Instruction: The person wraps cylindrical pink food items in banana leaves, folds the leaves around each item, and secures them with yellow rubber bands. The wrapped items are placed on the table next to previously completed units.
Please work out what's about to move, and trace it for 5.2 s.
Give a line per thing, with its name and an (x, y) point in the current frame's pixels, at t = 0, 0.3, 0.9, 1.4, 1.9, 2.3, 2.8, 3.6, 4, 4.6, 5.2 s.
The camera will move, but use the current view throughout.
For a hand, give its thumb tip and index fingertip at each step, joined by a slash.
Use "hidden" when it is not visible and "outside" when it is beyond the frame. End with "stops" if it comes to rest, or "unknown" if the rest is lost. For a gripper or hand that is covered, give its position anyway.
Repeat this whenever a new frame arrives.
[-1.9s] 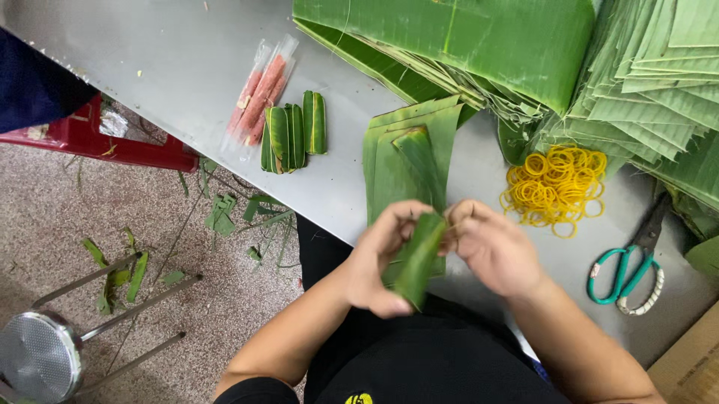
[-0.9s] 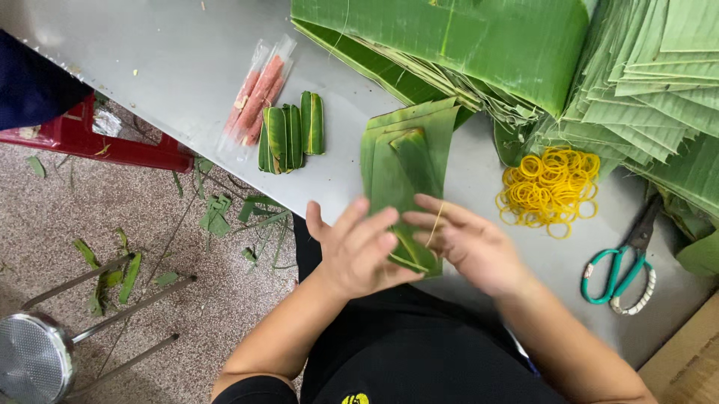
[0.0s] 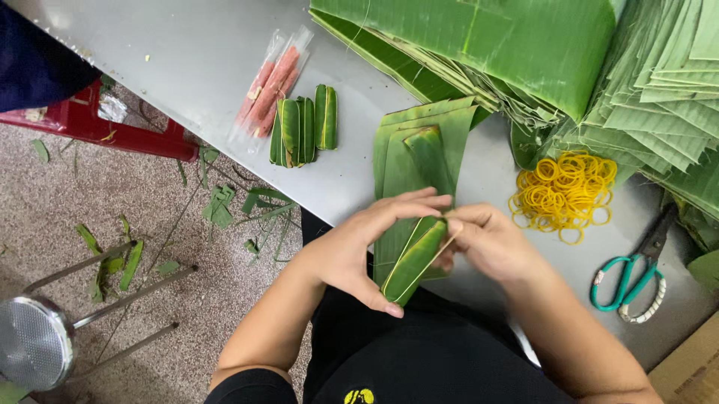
banana leaf parcel: (415, 260) (318, 163) (306, 138) stops
long glossy banana leaf strip: hidden hidden (443, 81) (486, 132) (572, 118) (426, 185) (438, 194) (361, 191) (376, 196) (334, 109) (278, 84)
large banana leaf sheet: (490, 40) (490, 40) (490, 40) (490, 40) (490, 40) (490, 40) (490, 40) outside (460, 53) (413, 156) (460, 176)
yellow rubber band: (431, 258) (318, 163) hidden hidden hidden hidden hidden hidden hidden hidden hidden
left hand: (399, 317)/(432, 215) (340, 201)/(292, 124) (373, 187)/(366, 134) (273, 188)/(291, 227) (236, 248)/(227, 267) (379, 254)/(376, 205) (357, 179)/(364, 174) (375, 204)/(396, 189) (352, 183)/(399, 172) (381, 191)/(383, 177) (327, 161)/(352, 160)
right hand: (456, 221)/(434, 235) (472, 97)/(475, 88) (420, 205)/(412, 193) (484, 166)/(476, 151) (585, 140)/(579, 123) (430, 227)/(415, 211) (518, 247)/(502, 268) (459, 48)/(461, 29) (496, 120)/(513, 79) (423, 211)/(423, 179) (430, 261)/(415, 222)

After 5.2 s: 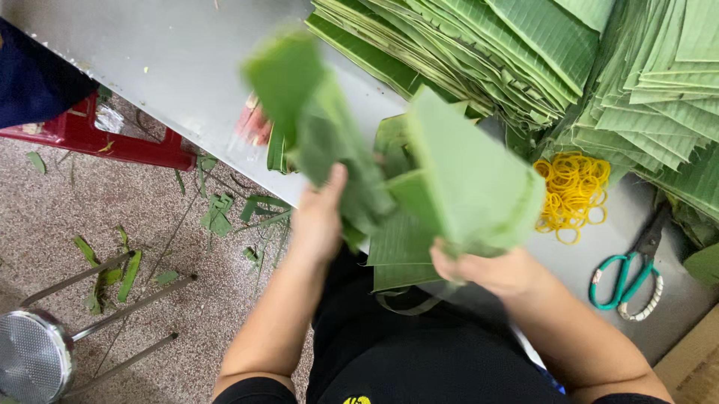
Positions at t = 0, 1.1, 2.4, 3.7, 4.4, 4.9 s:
long glossy banana leaf strip: (286, 90) (66, 293) hidden hidden hidden hidden
large banana leaf sheet: (466, 180) (435, 172) (423, 156) stops
left hand: (334, 166)/(358, 165) (131, 318)/(56, 291) (427, 270)/(433, 257) (383, 228)/(392, 217) (410, 248)/(405, 224) (412, 212)/(405, 204)
right hand: (436, 264)/(422, 225) (456, 218)/(492, 170) (426, 250)/(446, 241) (440, 243)/(430, 241) (425, 262)/(424, 232) (426, 212)/(427, 198)

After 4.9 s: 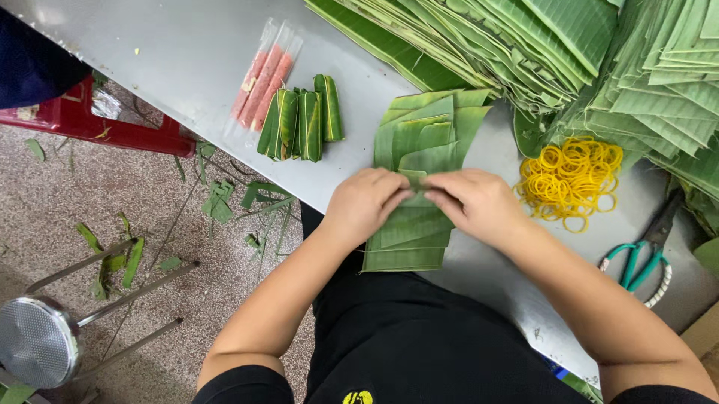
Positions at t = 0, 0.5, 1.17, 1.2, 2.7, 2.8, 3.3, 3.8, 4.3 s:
banana leaf parcel: (415, 182) (420, 177) (416, 208) (415, 205) (410, 147) (407, 163) (413, 220) (425, 233) (434, 249)
left hand: (412, 197)/(404, 189) (412, 187)/(406, 174) (409, 223)/(408, 214) (408, 214)/(406, 208) (408, 162)/(402, 134) (413, 179)/(401, 150) (423, 225)/(421, 195) (417, 285)/(417, 179) (424, 250)/(442, 221)
right hand: (426, 198)/(426, 183) (428, 188)/(430, 169) (428, 221)/(422, 199) (426, 222)/(421, 200) (422, 161)/(418, 126) (433, 181)/(426, 142) (427, 259)/(419, 211) (435, 273)/(427, 215) (429, 257)/(420, 237)

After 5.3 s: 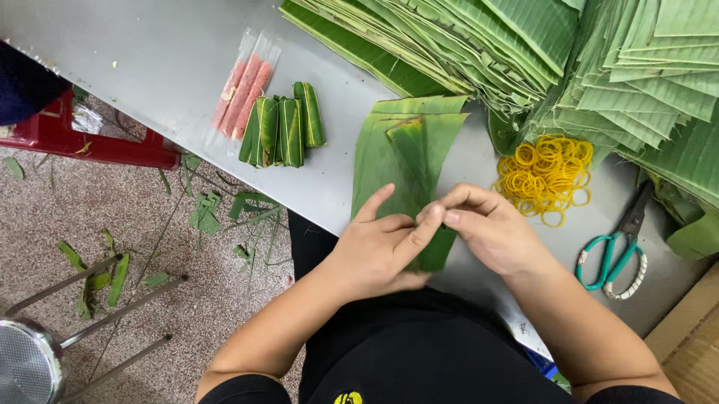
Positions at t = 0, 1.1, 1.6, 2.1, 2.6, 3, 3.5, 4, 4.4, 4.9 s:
banana leaf parcel: (433, 245) (403, 231) (396, 213) (357, 202) (400, 205) (398, 255) (267, 139) (264, 146) stops
pale ribbed banana leaf sheet: hidden hidden hidden hidden hidden (517, 12) outside outside (435, 85) (429, 137)
yellow rubber band: hidden hidden (404, 210) (405, 223) (406, 207) (427, 250) hidden hidden hidden hidden
left hand: (423, 276)/(442, 205) (398, 283)/(419, 183) (405, 257)/(394, 169) (390, 230)/(344, 151) (416, 241)/(385, 161) (395, 296)/(414, 202) (274, 182)/(269, 124) (295, 171)/(337, 134) (360, 131)/(364, 114) (330, 176)/(339, 159)
right hand: (449, 212)/(440, 209) (435, 222)/(437, 214) (419, 261)/(418, 253) (522, 209)/(466, 231) (422, 240)/(410, 206) (428, 212)/(405, 211) (463, 31)/outside (453, 69)/(484, 7) (509, 149)/(519, 144) (439, 172)/(423, 173)

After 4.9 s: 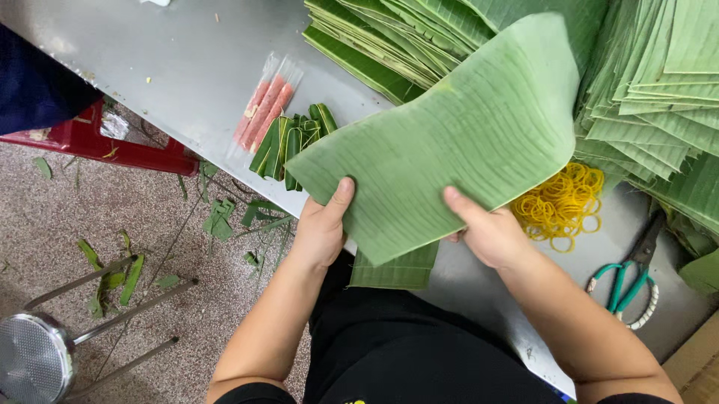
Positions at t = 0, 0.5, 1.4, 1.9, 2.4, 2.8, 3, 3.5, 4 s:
pale ribbed banana leaf sheet: (444, 151) (400, 143) (204, 144) (439, 195) (428, 211) (380, 212) (330, 176) (365, 204) (369, 205)
broad banana leaf sheet: hidden hidden (539, 38) (539, 38) (539, 38) (539, 38) (539, 38) (558, 35) hidden
left hand: (344, 185)/(354, 169) (250, 156)/(271, 148) (209, 155)/(221, 110) (421, 253)/(400, 181) (430, 245)/(431, 227) (374, 226)/(378, 209) (352, 175)/(363, 166) (366, 205)/(386, 179) (366, 193)/(398, 180)
right hand: (451, 186)/(435, 186) (481, 217)/(470, 224) (632, 220)/(603, 244) (437, 255)/(438, 269) (344, 315)/(323, 285) (403, 243)/(409, 188) (415, 321)/(414, 310) (465, 53)/(477, 21) unknown

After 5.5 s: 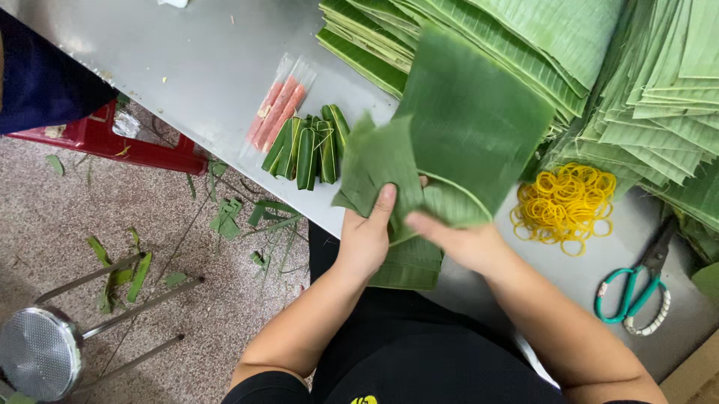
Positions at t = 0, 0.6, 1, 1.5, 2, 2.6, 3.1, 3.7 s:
pale ribbed banana leaf sheet: (376, 166) (353, 157) (366, 206) (339, 181) (331, 177) (231, 217) (386, 298) (365, 310)
broad banana leaf sheet: (472, 123) (437, 146) (401, 127) (479, 109) (431, 169) (528, 147) (439, 222) (424, 191)
left hand: (388, 193)/(401, 180) (376, 189)/(405, 176) (399, 209)/(417, 206) (333, 179)/(353, 160) (375, 201)/(373, 178) (281, 229)/(289, 200) (390, 291)/(395, 262) (346, 293)/(345, 269)
right hand: (422, 212)/(426, 187) (429, 216)/(427, 224) (450, 187)/(445, 186) (464, 200)/(459, 223) (502, 191)/(492, 189) (527, 197)/(531, 164) (487, 212)/(484, 201) (440, 195)/(422, 180)

